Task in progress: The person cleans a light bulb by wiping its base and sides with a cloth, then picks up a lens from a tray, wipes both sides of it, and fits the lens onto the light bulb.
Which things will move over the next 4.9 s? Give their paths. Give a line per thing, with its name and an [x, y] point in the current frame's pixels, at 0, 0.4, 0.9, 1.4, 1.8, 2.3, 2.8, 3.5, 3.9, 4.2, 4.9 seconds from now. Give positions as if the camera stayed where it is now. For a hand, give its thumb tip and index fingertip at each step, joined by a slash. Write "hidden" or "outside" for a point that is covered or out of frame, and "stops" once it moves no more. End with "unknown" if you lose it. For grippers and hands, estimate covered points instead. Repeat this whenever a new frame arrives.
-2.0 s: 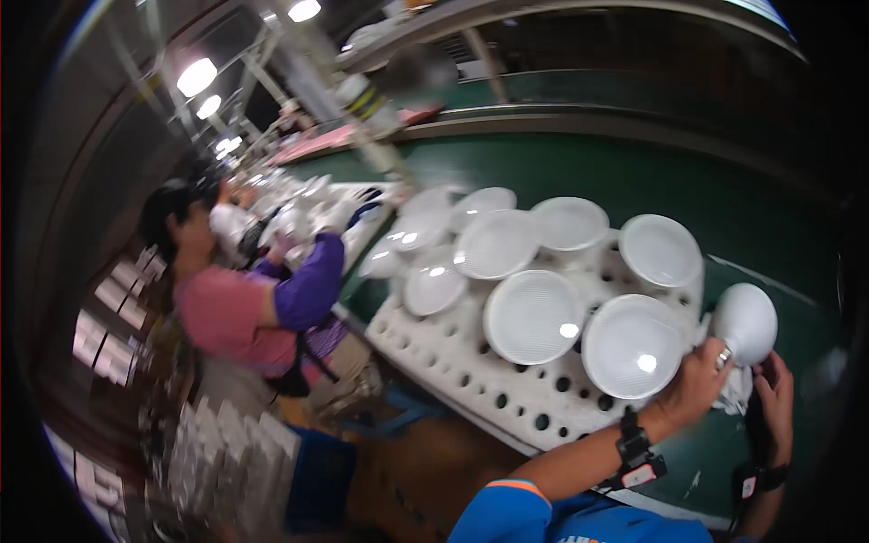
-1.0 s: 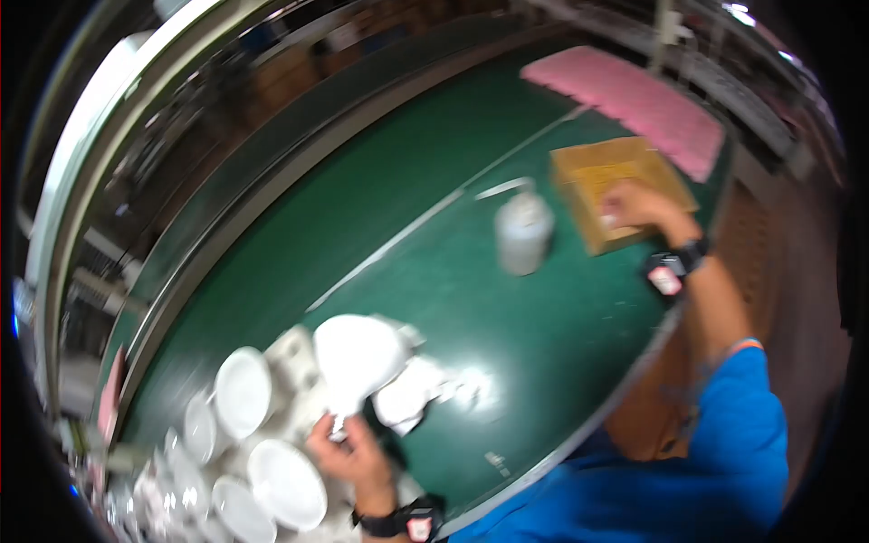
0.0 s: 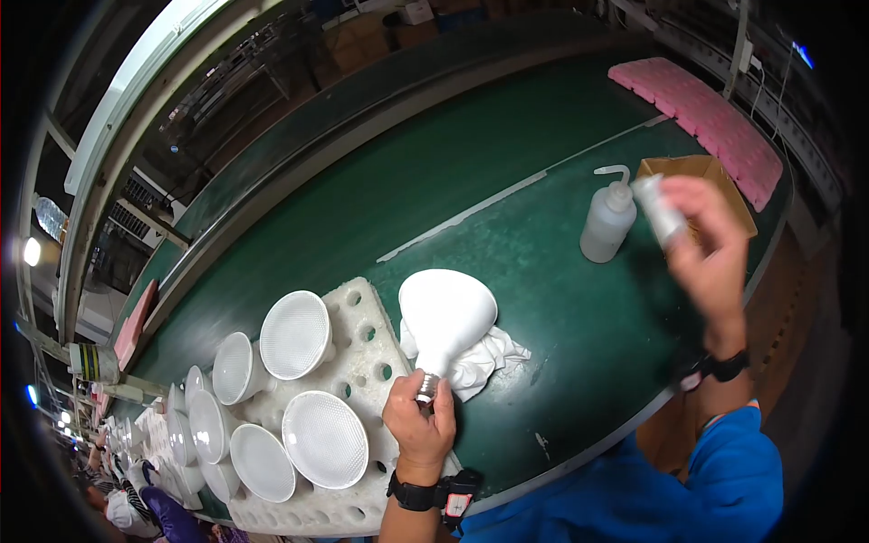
white reflector light bulb: [445, 315] [438, 316] [439, 315] [447, 316] [443, 317] [446, 317] [430, 312] [439, 316] [402, 312] [426, 313] [448, 313]
small white sponge pad: [659, 209] [457, 271] [446, 273] [462, 266] [449, 263] [484, 236] [588, 207] [686, 183] [671, 187] stops
white cleaning cloth: [482, 358] [482, 358] [482, 358] [482, 358] [482, 358] [482, 358] [482, 358] [482, 358] [464, 352] [506, 262] [498, 268]
left hand: [443, 381]/[419, 375] [453, 385]/[430, 377] [452, 382]/[432, 371] [455, 384]/[434, 376] [455, 385]/[435, 375] [453, 383]/[432, 375] [454, 385]/[433, 375] [438, 383]/[412, 376] [408, 384]/[380, 378] [430, 381]/[402, 378] [452, 380]/[431, 374]
right hand: [674, 237]/[664, 201] [467, 312]/[457, 297] [466, 304]/[454, 298] [485, 278]/[478, 272] [477, 287]/[466, 283] [498, 241]/[492, 240] [461, 359]/[452, 357] [697, 199]/[696, 193] [482, 377]/[469, 343] [516, 277]/[503, 250] [487, 249]/[467, 240]

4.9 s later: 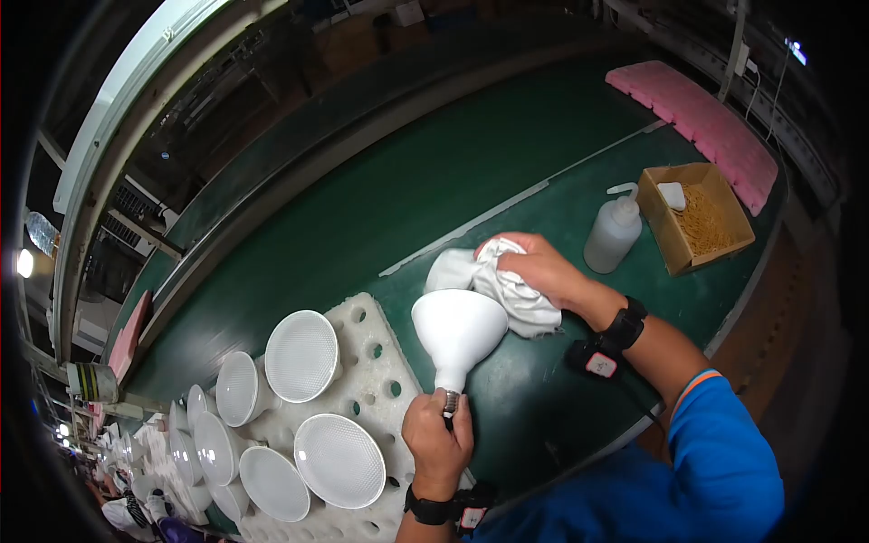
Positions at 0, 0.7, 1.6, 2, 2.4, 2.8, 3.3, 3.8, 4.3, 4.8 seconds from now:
white cleaning cloth: [505, 282] [503, 304] [485, 292] [528, 279] [461, 280] [532, 326] [527, 334] stops
left hand: [464, 398]/[444, 393] [468, 402]/[453, 394] [462, 393]/[441, 382] [455, 396]/[434, 390] [471, 400]/[450, 394] [474, 399]/[461, 393] stops
right hand: [496, 265]/[475, 256] [483, 305]/[469, 301] [496, 281]/[474, 270] [549, 258]/[541, 223] [488, 282]/[463, 276] [508, 309]/[485, 284] [500, 320]/[484, 296] [501, 324]/[485, 299] [502, 324]/[484, 297] [497, 319]/[483, 296]

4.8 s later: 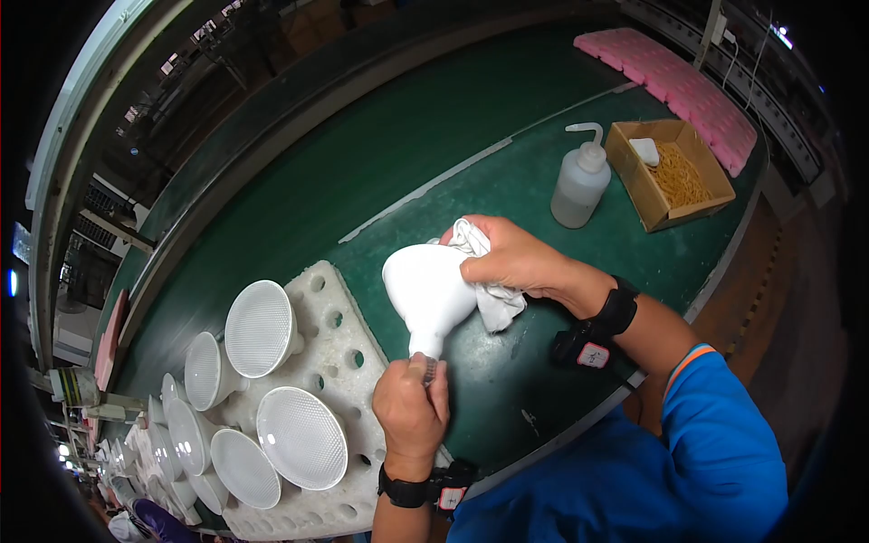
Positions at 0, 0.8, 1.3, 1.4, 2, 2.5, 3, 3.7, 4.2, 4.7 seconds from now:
white reflector light bulb: [429, 291] [483, 290] [475, 288] [478, 288] [456, 291] [460, 295] [455, 295] [430, 292] [423, 298] [420, 314]
small white sponge pad: [645, 151] [647, 150] [682, 108] [611, 171] [534, 209] [478, 237] [649, 136] [660, 175] stops
white cleaning cloth: [490, 288] [554, 237] [554, 237] [554, 237] [554, 237] [554, 237] [554, 237] [499, 230] [495, 248] [566, 260]
left hand: [436, 365]/[421, 358] [472, 366]/[456, 351] [470, 365]/[451, 355] [471, 366]/[453, 356] [463, 369]/[446, 363] [465, 371]/[447, 361] [450, 368]/[431, 364] [403, 360]/[384, 353] [388, 363]/[374, 358] [352, 351]/[371, 361]
right hand: [456, 274]/[441, 251] [658, 157]/[645, 143] [692, 119]/[690, 103] [624, 188]/[618, 163] [504, 314]/[483, 301] [502, 278]/[482, 264] [666, 153]/[658, 139] [483, 252]/[489, 191] [514, 260]/[493, 228] [621, 309]/[599, 285]

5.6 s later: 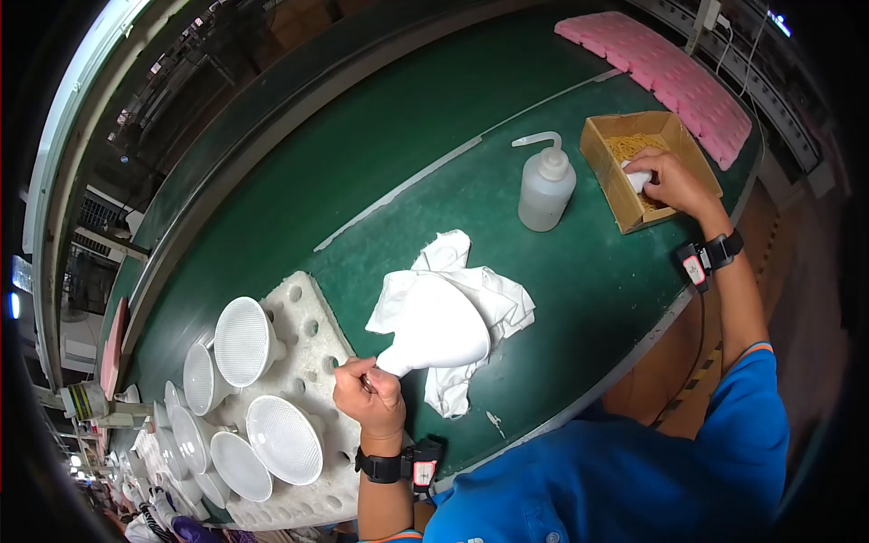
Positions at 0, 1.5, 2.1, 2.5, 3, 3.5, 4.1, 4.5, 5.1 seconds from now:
white reflector light bulb: [437, 329] [439, 332] [439, 333] [441, 333] [431, 332] [405, 326] [376, 347] [432, 321] [413, 313]
small white sponge pad: [637, 176] [447, 275] [487, 284] [512, 289] [541, 296] [629, 175] stops
white cleaning cloth: [478, 299] [478, 299] [478, 299] [478, 299] [478, 299] [461, 311] [380, 297] [439, 266] [468, 252]
left hand: [375, 365]/[368, 362] [378, 374]/[372, 377] [378, 375]/[373, 378] [379, 376]/[375, 382] [367, 376]/[364, 375] [339, 368]/[346, 371] [359, 370]/[355, 375] [375, 349]/[389, 354] [394, 369]/[373, 363]
right hand: [650, 187]/[632, 172] [486, 301]/[466, 286] [488, 322]/[469, 308] [516, 364]/[503, 347] [553, 320]/[547, 312] [509, 332]/[511, 291] [390, 340]/[366, 314] [474, 280]/[456, 256] [486, 296]/[476, 249]

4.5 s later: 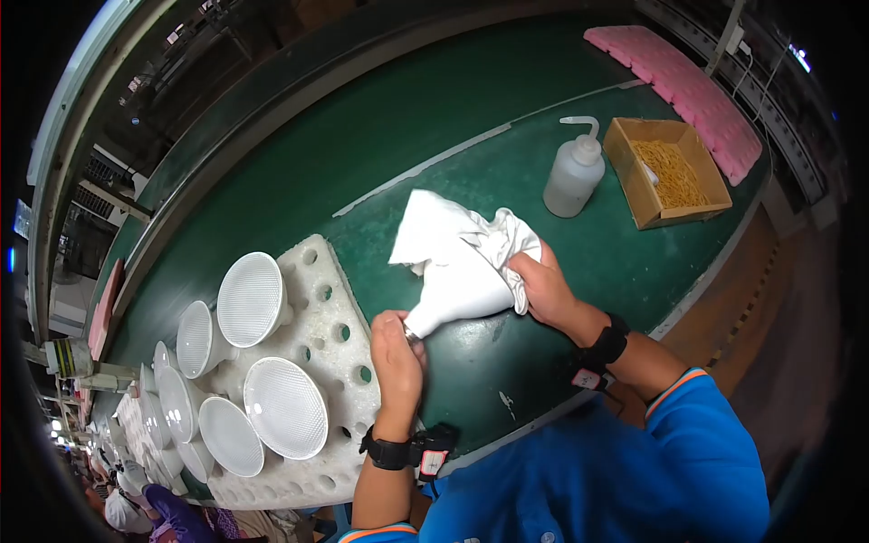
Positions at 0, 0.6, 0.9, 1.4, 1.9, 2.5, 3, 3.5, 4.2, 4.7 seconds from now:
white reflector light bulb: [456, 292] [442, 278] [452, 295] [410, 313] [399, 336] [428, 357] [469, 333] [476, 341] stops
white cleaning cloth: [464, 240] [505, 219] [422, 240] [458, 250] [525, 355] stops
left hand: [396, 315]/[407, 324] [416, 336]/[394, 328] [399, 334]/[391, 329] [352, 319]/[369, 299] [352, 324]/[386, 287] [401, 317]/[437, 291] [398, 309]/[414, 320] stops
right hand: [502, 254]/[486, 229] [526, 260]/[520, 213] [443, 234]/[429, 234] [475, 281]/[451, 234] [445, 476]/[364, 423] [440, 324]/[404, 277] [465, 357]/[434, 289] [494, 327]/[467, 301] [497, 315]/[472, 297] [496, 322]/[468, 301]

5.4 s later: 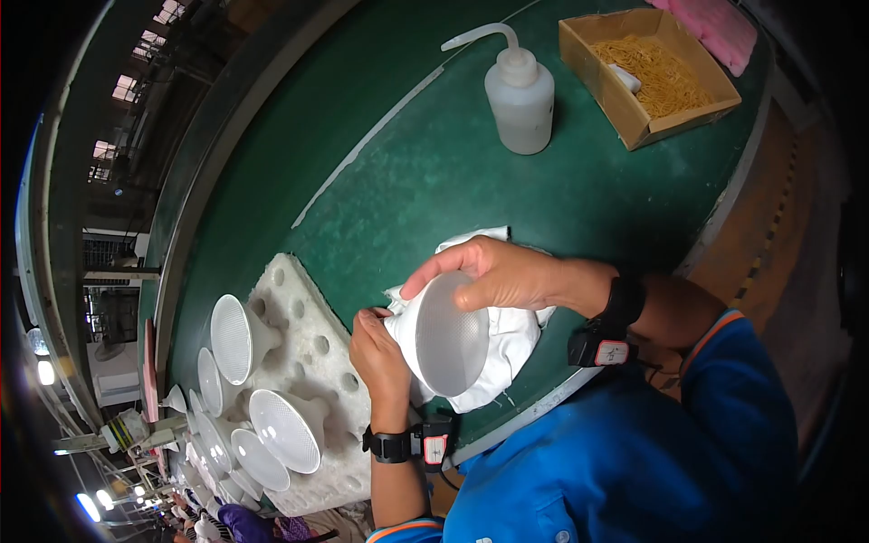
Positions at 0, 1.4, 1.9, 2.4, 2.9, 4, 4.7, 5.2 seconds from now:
right hand: [457, 314]/[408, 300] [442, 331]/[415, 313] [447, 319]/[407, 311] [444, 303]/[411, 302] [446, 318]/[411, 308] [443, 352]/[407, 336] [434, 296]/[409, 300] [453, 304]/[414, 297]

